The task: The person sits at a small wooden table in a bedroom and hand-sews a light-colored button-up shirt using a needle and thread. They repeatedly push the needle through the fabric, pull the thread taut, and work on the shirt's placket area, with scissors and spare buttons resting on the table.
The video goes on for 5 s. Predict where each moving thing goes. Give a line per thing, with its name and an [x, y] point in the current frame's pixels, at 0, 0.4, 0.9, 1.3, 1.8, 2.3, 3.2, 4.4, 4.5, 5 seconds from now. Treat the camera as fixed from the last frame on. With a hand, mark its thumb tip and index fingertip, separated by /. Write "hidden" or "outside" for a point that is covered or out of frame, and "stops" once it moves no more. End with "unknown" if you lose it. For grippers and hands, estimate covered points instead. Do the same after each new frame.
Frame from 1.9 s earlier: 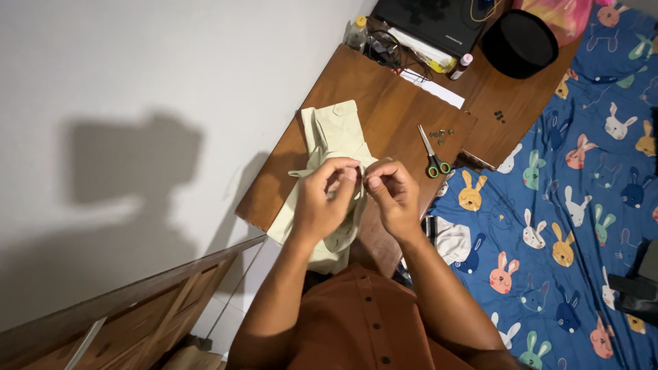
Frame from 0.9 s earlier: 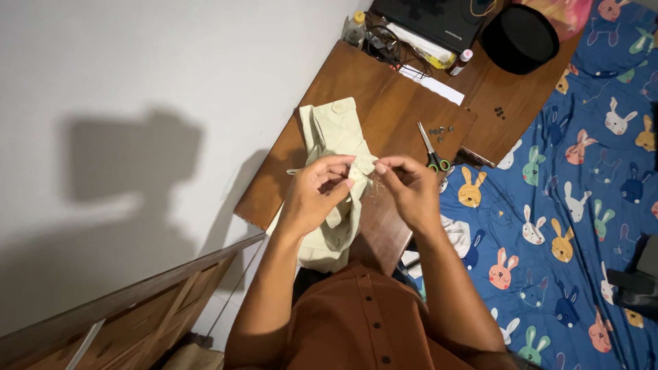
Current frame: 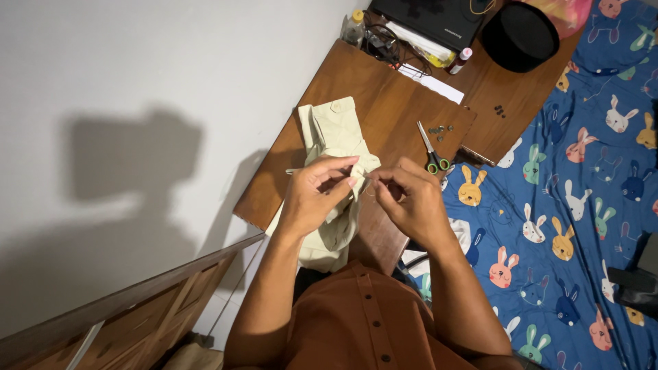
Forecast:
left hand: [355, 183]/[357, 160] [355, 184]/[359, 162] [355, 188]/[360, 165] [367, 194]/[367, 169] [362, 189]/[368, 174] [360, 183]/[365, 169] [362, 173]/[360, 166] stops
right hand: [378, 186]/[374, 175] [380, 189]/[373, 176] [379, 180]/[376, 175] [383, 179]/[378, 179] [367, 183]/[372, 183] [370, 182]/[369, 178] [361, 183]/[361, 177] stops

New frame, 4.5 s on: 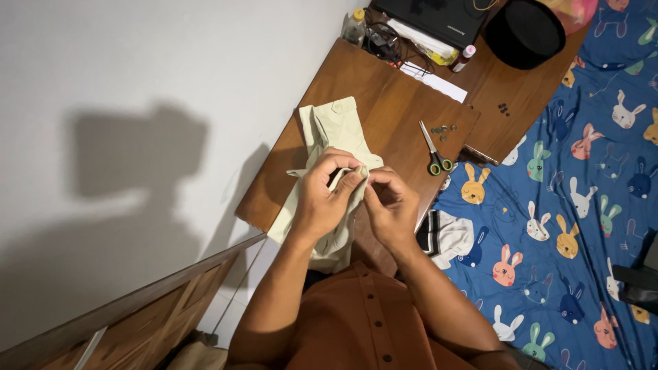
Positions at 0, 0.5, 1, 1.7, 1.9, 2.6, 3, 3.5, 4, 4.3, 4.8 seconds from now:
sewing needle with thread: [366, 178] [368, 179] [371, 179] [362, 183] [359, 190] [359, 186] [360, 179] [360, 179] [361, 173] [364, 169] [415, 153]
left hand: [362, 172]/[357, 169] [363, 173]/[358, 169] [367, 175]/[363, 169] [360, 185]/[357, 178] [356, 194]/[355, 184] [356, 189]/[351, 182] [357, 181]/[354, 176] [356, 180]/[354, 175] [358, 178]/[354, 170] [365, 176]/[359, 166] [356, 176]/[352, 165]
right hand: [362, 185]/[362, 179] [364, 184]/[366, 178] [366, 182]/[374, 180] [358, 190]/[358, 183] [358, 196]/[360, 191] [358, 195]/[361, 187] [359, 188]/[373, 169] [358, 189]/[377, 170] [368, 179]/[372, 166] [364, 172]/[367, 166] [426, 147]/[425, 151]

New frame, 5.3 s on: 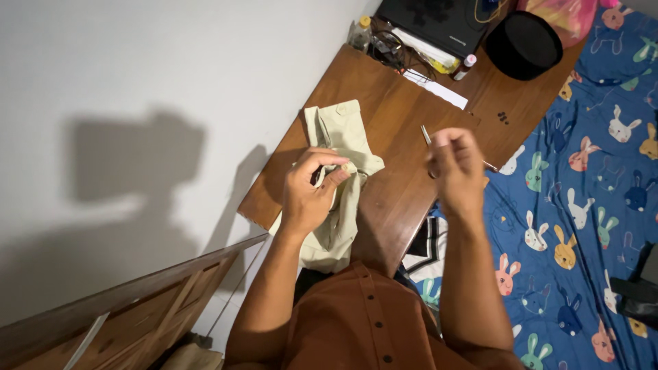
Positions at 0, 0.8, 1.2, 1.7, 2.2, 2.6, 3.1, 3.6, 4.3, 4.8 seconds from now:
sewing needle with thread: [434, 143] [372, 172] [472, 156] [425, 165] [373, 178] [478, 159] [387, 179] [387, 175] [482, 160] [369, 179]
left hand: [349, 170]/[343, 161] [354, 177]/[349, 166] [341, 170]/[335, 161] [351, 175]/[345, 166] [359, 181]/[354, 172] [339, 171]/[334, 164] [353, 175]/[348, 166] [360, 178]/[354, 167] [337, 164]/[332, 156] [358, 176]/[354, 166]
right hand: [443, 136]/[441, 139] [377, 172]/[378, 168] [489, 150]/[495, 155] [424, 161]/[428, 163] [385, 176]/[381, 176] [502, 158]/[507, 160] [387, 178]/[391, 178] [399, 174]/[391, 168] [524, 171]/[518, 169] [372, 183]/[375, 183]

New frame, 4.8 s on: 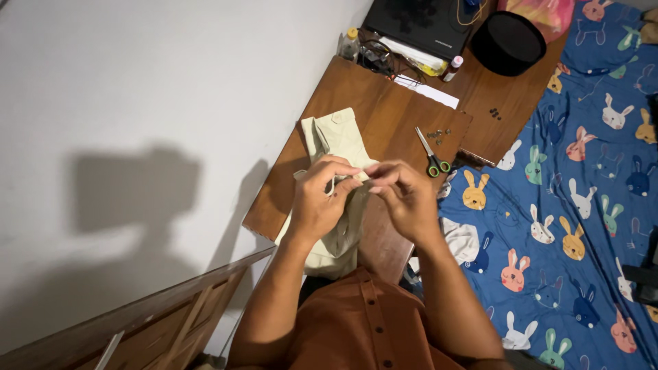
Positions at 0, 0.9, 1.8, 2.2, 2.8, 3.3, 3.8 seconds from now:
sewing needle with thread: [369, 183] [399, 172] [443, 161] [432, 158] [432, 152] [363, 188] [367, 186]
right hand: [372, 187]/[375, 186] [419, 171]/[418, 171] [455, 155]/[463, 157] [437, 156]/[447, 158] [439, 149]/[442, 148] [373, 190]/[367, 186] [388, 186]/[378, 187]

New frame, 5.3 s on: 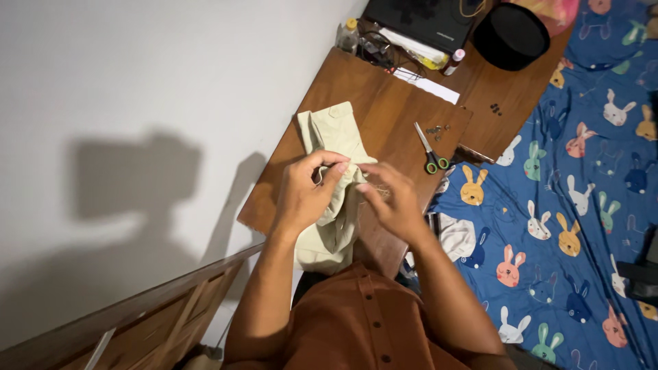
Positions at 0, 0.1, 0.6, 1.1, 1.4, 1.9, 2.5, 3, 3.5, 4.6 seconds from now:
sewing needle with thread: [355, 175] [359, 175] [370, 173] [371, 163] [352, 178] [366, 174] [365, 180] [360, 176] [372, 174] [368, 173]
left hand: [343, 166]/[345, 161] [346, 166]/[346, 159] [346, 164]/[346, 160] [346, 175]/[350, 164] [345, 171]/[344, 161] [363, 188]/[359, 167] [356, 178]/[349, 162] [359, 189]/[357, 163] [363, 187]/[363, 168] [357, 188]/[361, 174]
right hand: [360, 187]/[361, 168] [359, 179]/[363, 169] [376, 175]/[374, 181] [379, 169]/[378, 166] [365, 188]/[358, 181] [376, 175]/[373, 171] [380, 186]/[371, 180] [376, 181]/[370, 176] [379, 169]/[381, 169] [375, 169]/[392, 181]

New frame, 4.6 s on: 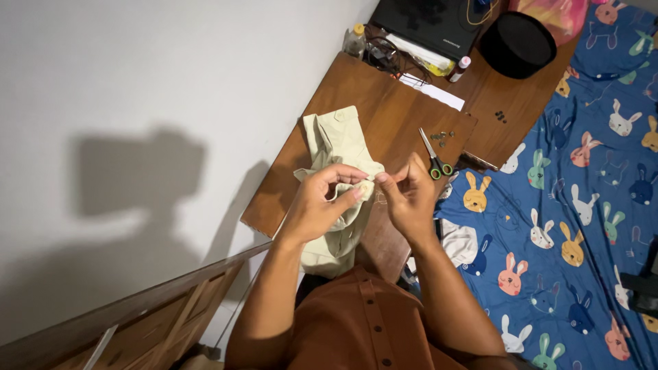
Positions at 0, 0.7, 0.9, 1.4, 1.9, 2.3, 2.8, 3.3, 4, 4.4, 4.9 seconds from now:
sewing needle with thread: [372, 178] [359, 189] [361, 184] [373, 172] [376, 170] [375, 178] [367, 182] [360, 185] [354, 185] [356, 188] [359, 214]
left hand: [360, 192]/[365, 178] [352, 192]/[362, 176] [356, 188]/[362, 176] [362, 186]/[365, 183] [365, 191]/[364, 187] [360, 189]/[358, 186] [357, 180]/[355, 177] [363, 182]/[364, 177] [358, 191]/[364, 179] [361, 184]/[362, 179] [351, 179]/[348, 172]
right hand: [378, 174]/[395, 186] [371, 202]/[366, 194] [369, 197]/[363, 191] [381, 174]/[385, 170] [382, 173]/[384, 167] [382, 183]/[386, 177] [373, 191]/[373, 187] [366, 197]/[367, 190] [365, 198]/[361, 186] [362, 203]/[362, 190] [365, 229]/[360, 224]

